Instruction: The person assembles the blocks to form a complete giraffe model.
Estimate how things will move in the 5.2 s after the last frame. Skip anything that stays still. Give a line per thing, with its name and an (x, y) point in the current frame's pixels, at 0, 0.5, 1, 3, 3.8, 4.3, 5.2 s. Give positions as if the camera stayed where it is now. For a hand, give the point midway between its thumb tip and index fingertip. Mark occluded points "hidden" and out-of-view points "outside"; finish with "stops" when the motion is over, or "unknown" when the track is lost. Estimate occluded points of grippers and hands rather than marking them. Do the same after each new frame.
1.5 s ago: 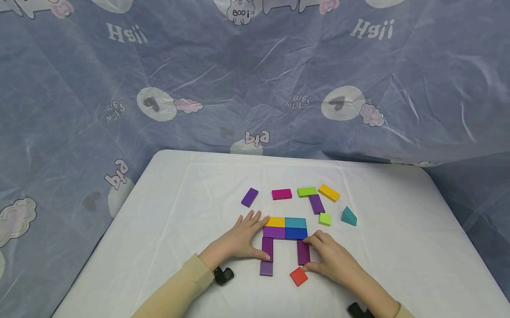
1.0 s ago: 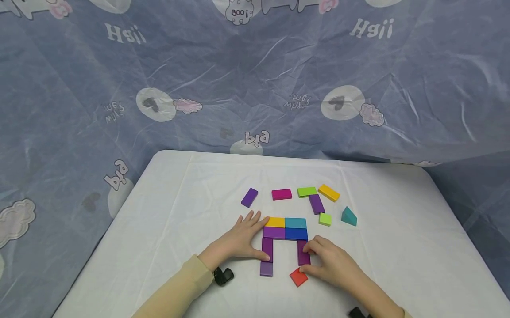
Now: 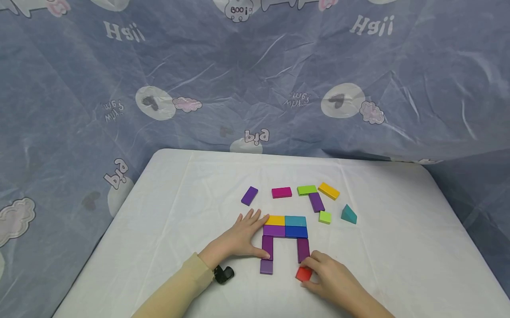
lime green square block: (325, 216) (325, 216) (325, 216) (325, 216) (325, 216) (337, 210) hidden
right hand: (307, 280) (309, 277) (310, 271) (308, 235) (311, 231) (328, 222) (321, 202)

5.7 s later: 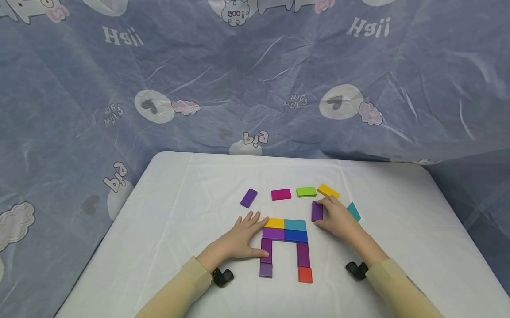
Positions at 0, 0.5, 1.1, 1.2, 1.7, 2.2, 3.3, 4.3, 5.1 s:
purple rectangular block: (317, 211) (313, 222) stops
lime green rectangular block: (306, 192) (306, 192) (306, 192) (306, 192) (306, 192) (306, 192) (306, 192) (313, 201) (311, 203)
right hand: (321, 213) (318, 224) (319, 224) (318, 224) (318, 224) (318, 224) (314, 191) (318, 197) (317, 201)

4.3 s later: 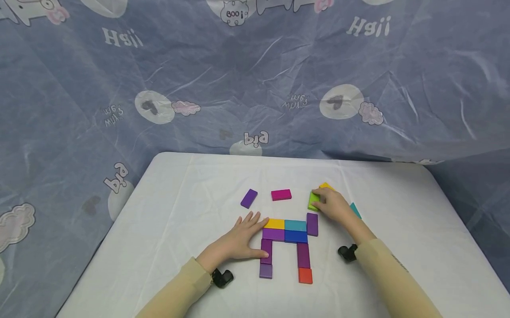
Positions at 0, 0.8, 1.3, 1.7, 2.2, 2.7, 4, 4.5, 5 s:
yellow rectangular block: (326, 186) (326, 186) (326, 186) (326, 186) (326, 186) (326, 186) (322, 191) (315, 187) (310, 188)
right hand: (318, 198) (318, 201) (318, 201) (319, 204) (317, 206) (316, 206) (329, 192) (321, 190) (317, 192)

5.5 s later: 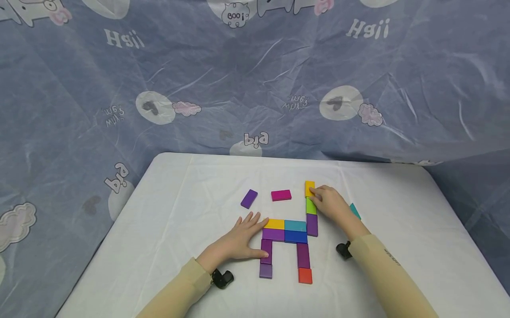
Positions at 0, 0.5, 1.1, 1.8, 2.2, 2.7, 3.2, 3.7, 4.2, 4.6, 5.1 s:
right hand: (317, 194) (315, 202) (314, 211) unknown

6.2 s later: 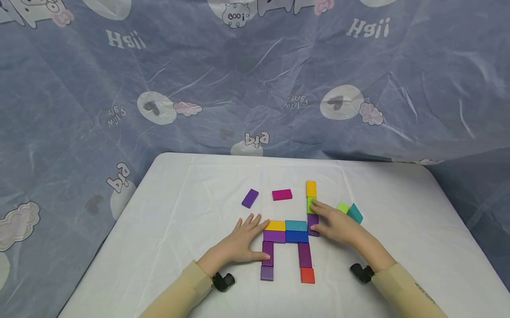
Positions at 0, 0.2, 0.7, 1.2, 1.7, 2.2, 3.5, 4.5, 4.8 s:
magenta rectangular block: (282, 194) (282, 194) (282, 194) (282, 194) (281, 197) (282, 192) (316, 173) (312, 174) (311, 174)
right hand: (316, 217) (317, 205) (315, 197) (308, 195) (294, 195) (292, 193) (323, 178) (318, 180) (317, 181)

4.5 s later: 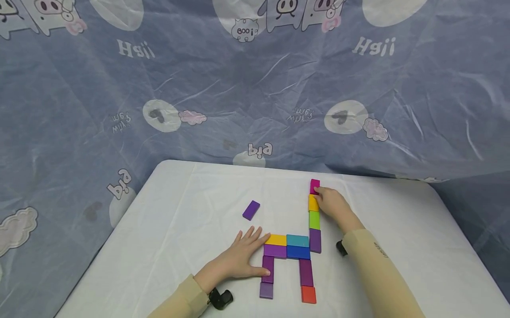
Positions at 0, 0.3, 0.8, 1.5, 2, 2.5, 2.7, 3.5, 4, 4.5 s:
lime green square block: (346, 225) (346, 225) (346, 225) (346, 225) (346, 225) (346, 225) (346, 222) (333, 198) (327, 186) (324, 188)
right hand: (321, 192) (320, 193) (320, 194) (320, 195) (324, 192) (341, 217) (345, 224) (337, 200) (335, 188) (331, 191)

